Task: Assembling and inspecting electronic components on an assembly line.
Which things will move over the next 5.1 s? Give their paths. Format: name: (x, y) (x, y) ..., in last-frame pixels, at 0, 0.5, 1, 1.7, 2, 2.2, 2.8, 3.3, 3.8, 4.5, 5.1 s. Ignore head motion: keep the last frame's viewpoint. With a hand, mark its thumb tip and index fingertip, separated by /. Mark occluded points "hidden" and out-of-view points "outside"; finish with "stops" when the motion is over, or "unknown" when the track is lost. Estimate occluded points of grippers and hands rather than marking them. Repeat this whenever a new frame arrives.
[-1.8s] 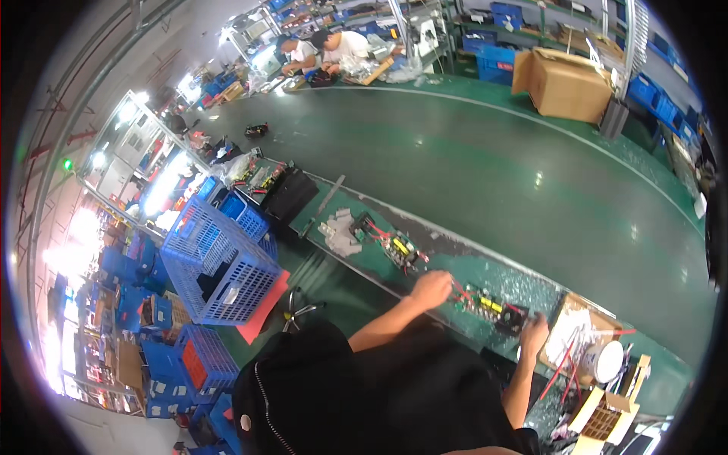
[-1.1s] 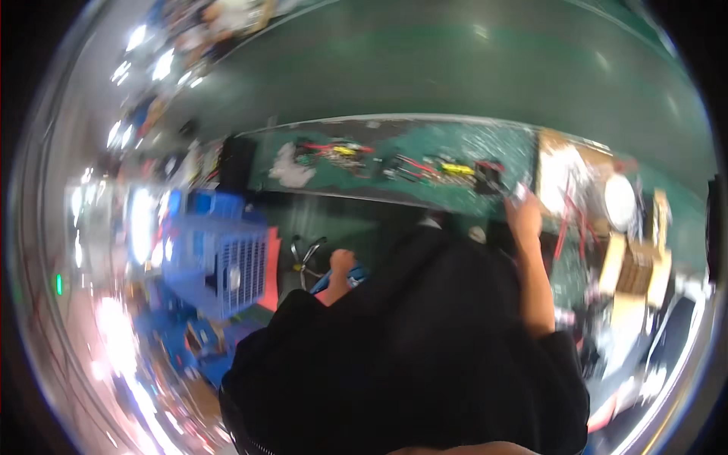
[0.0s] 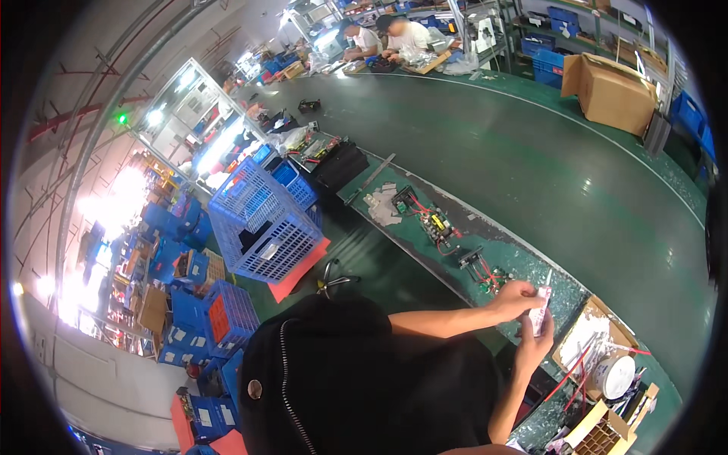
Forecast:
white and pink glue tube: (539, 312) (557, 321) (559, 332) (528, 320) (527, 311) (535, 304) (530, 309) (527, 311) (525, 312) (547, 324) (555, 337)
green circuit board with fan and black end panels: (491, 276) (491, 276) (491, 276) (491, 276) (491, 276) (491, 276) (491, 276) (491, 276) (491, 276) (491, 276) (511, 279)
left hand: (545, 299)/(541, 301) (556, 307)/(556, 307) (475, 276)/(473, 275) (481, 313)/(489, 299) (480, 313)/(491, 299) (488, 312)/(503, 299) (496, 325)/(507, 314) (497, 331)/(509, 318) (498, 332)/(509, 318) (488, 333)/(507, 316) (533, 316)/(545, 316)
right hand: (531, 319)/(544, 307) (561, 318)/(554, 305) (550, 331)/(554, 329) (522, 302)/(528, 303) (520, 294)/(526, 296) (527, 287)/(531, 290) (523, 294)/(526, 296) (518, 298)/(523, 298) (517, 301)/(522, 297) (552, 312)/(549, 311) (549, 370)/(549, 366)

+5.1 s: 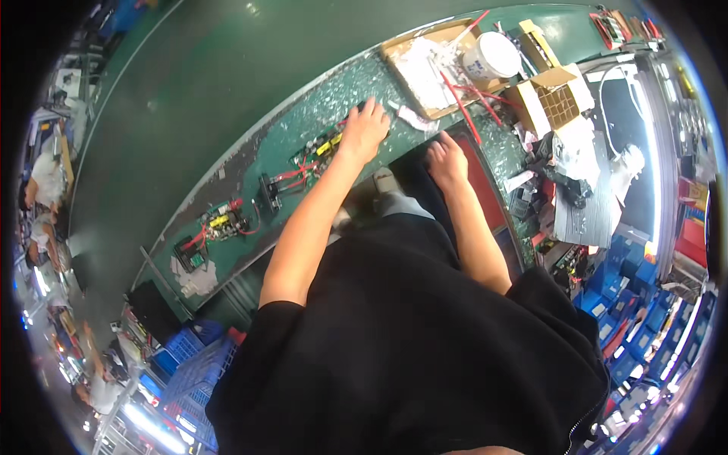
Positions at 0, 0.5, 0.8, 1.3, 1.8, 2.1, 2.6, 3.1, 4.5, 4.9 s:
green circuit board with fan and black end panels: (318, 151) (321, 147) (322, 154) (330, 156) (334, 159) stops
long red-handled brush: (460, 106) (473, 84) (470, 68) (472, 92) (415, 135) (390, 137) (391, 136) (391, 135) (395, 138) (400, 141)
left hand: (375, 133)/(383, 119) (345, 95)/(326, 83) (325, 102)/(298, 94) (324, 115)/(300, 97) (315, 124)/(292, 111) stops
right hand: (447, 133)/(441, 131) (478, 91)/(477, 86) (469, 68)/(468, 67) (465, 89)/(468, 90) (434, 134)/(437, 132) (409, 136)/(413, 134) (411, 135)/(414, 132) (407, 132)/(411, 130) (409, 134)/(412, 133) (417, 138)/(419, 136)

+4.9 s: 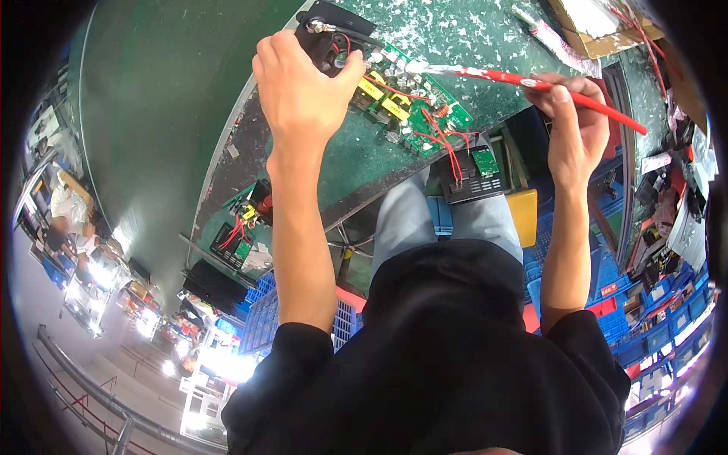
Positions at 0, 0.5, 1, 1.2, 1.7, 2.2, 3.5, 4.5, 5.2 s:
green circuit board with fan and black end panels: (404, 102) (405, 104) (406, 104) (406, 103) (407, 103) (407, 104) (406, 105) (395, 81) (394, 96)
long red-handled brush: (529, 83) (538, 87) (536, 92) (541, 90) (541, 94) (529, 100) (534, 112) (635, 38) hidden
right hand: (563, 89)/(564, 82) (570, 91)/(570, 84) (568, 93)/(567, 85) (575, 94)/(574, 85) (586, 100)/(577, 97) (567, 99)/(557, 100) (572, 117)/(564, 111) (487, 5)/outside outside

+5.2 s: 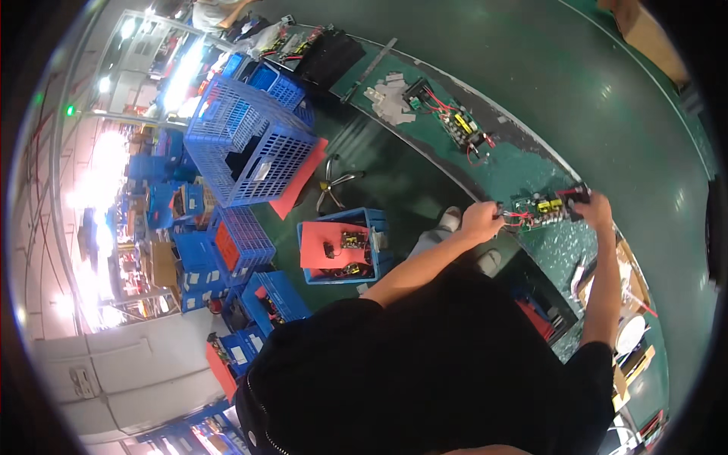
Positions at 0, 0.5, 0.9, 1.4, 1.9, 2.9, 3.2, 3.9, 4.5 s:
green circuit board with fan and black end panels: (544, 209) (566, 220) stops
black metal channel housing: (326, 60) (326, 60) (331, 61) (341, 32) (390, 38) (348, 50) (364, 40) (400, 47) (412, 55)
left hand: (503, 218)/(493, 217) (389, 91)/(381, 90) (323, 64)/(319, 61) (331, 45)/(329, 43) (376, 49)/(372, 51) (349, 56)/(350, 55) (350, 71)/(355, 67) (390, 55)/(383, 51) (418, 78)/(423, 68)
right hand: (577, 203)/(584, 200) (591, 273)/(591, 281) (533, 290)/(523, 297) (330, 69)/(366, 33) (391, 94)/(424, 53) (366, 98)/(375, 56) (383, 83)/(395, 45) (408, 90)/(429, 62) (426, 127)/(449, 99)

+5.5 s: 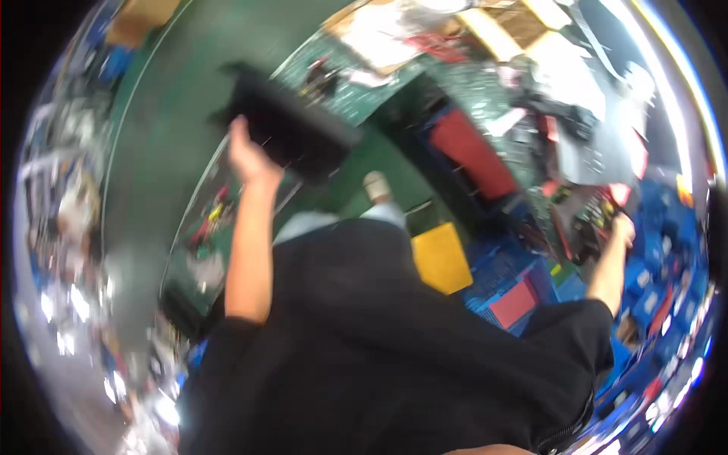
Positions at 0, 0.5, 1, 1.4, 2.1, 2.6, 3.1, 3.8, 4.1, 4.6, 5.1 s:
green circuit board with fan and black end panels: (315, 83) (315, 83) (315, 83) (315, 83) (315, 83) (315, 83) (315, 83) (327, 100) (328, 106) (353, 99) (390, 128)
black metal channel housing: (287, 123) (292, 123) (327, 137) (241, 169) (200, 161) (228, 116) (242, 128) (221, 234) (221, 263) (215, 144) (281, 129)
black cloth: hidden (631, 290) (492, 224) (285, 231) (209, 190) (574, 190) hidden hidden hidden hidden hidden
left hand: (242, 118)/(253, 107) (269, 126)/(282, 127) (306, 141)/(305, 147) (217, 175)/(240, 154) (183, 184)/(191, 172) (192, 137)/(203, 125) (210, 138)/(227, 131) (217, 247)/(224, 236) (215, 278)/(218, 263) (205, 157)/(218, 149) (275, 135)/(278, 152)
right hand: (618, 214)/(624, 221) (605, 250)/(614, 253) (526, 189)/(497, 159) (250, 171)/(244, 149) (230, 220)/(198, 208) (614, 185)/(618, 183) (460, 110)/(458, 92) (348, 61)/(373, 49) (344, 71)/(346, 72) (407, 81)/(395, 79) (480, 165)/(463, 129)

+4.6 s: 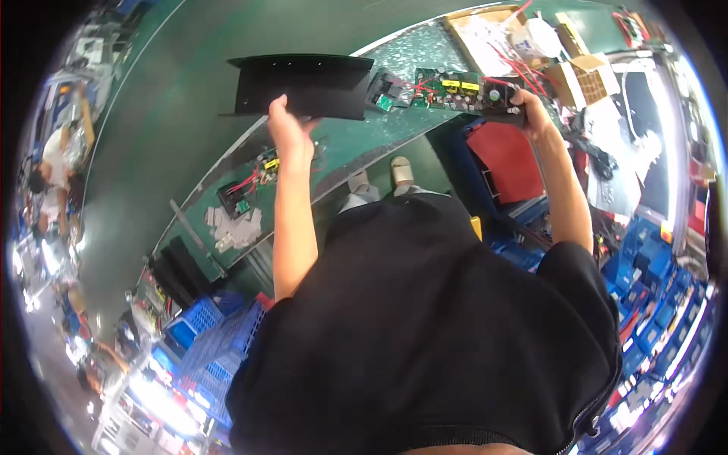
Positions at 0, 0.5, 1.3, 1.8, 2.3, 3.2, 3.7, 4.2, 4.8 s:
green circuit board with fan and black end panels: (453, 91) (503, 134) (416, 147) (421, 122) (409, 128) (405, 127) (397, 124) (390, 120) (401, 117)
black metal channel housing: (301, 86) (348, 94) (362, 96) (362, 96) (362, 96) (362, 96) (362, 96) (319, 103) (322, 108)
left hand: (285, 98)/(298, 94) (343, 98)/(335, 117) (355, 102)/(374, 84) (383, 82)/(367, 68) (368, 71)/(357, 74) (357, 78)/(352, 74) (359, 82)/(347, 76) (299, 72)/(286, 75) (289, 92)/(288, 109)
right hand: (514, 97)/(498, 89) (567, 182)/(551, 150) (489, 179)/(468, 157) (483, 152)/(470, 145) (474, 156)/(464, 153) (470, 156)/(461, 149) (461, 144)/(450, 138) (443, 126)/(434, 124) (451, 115)/(446, 115)

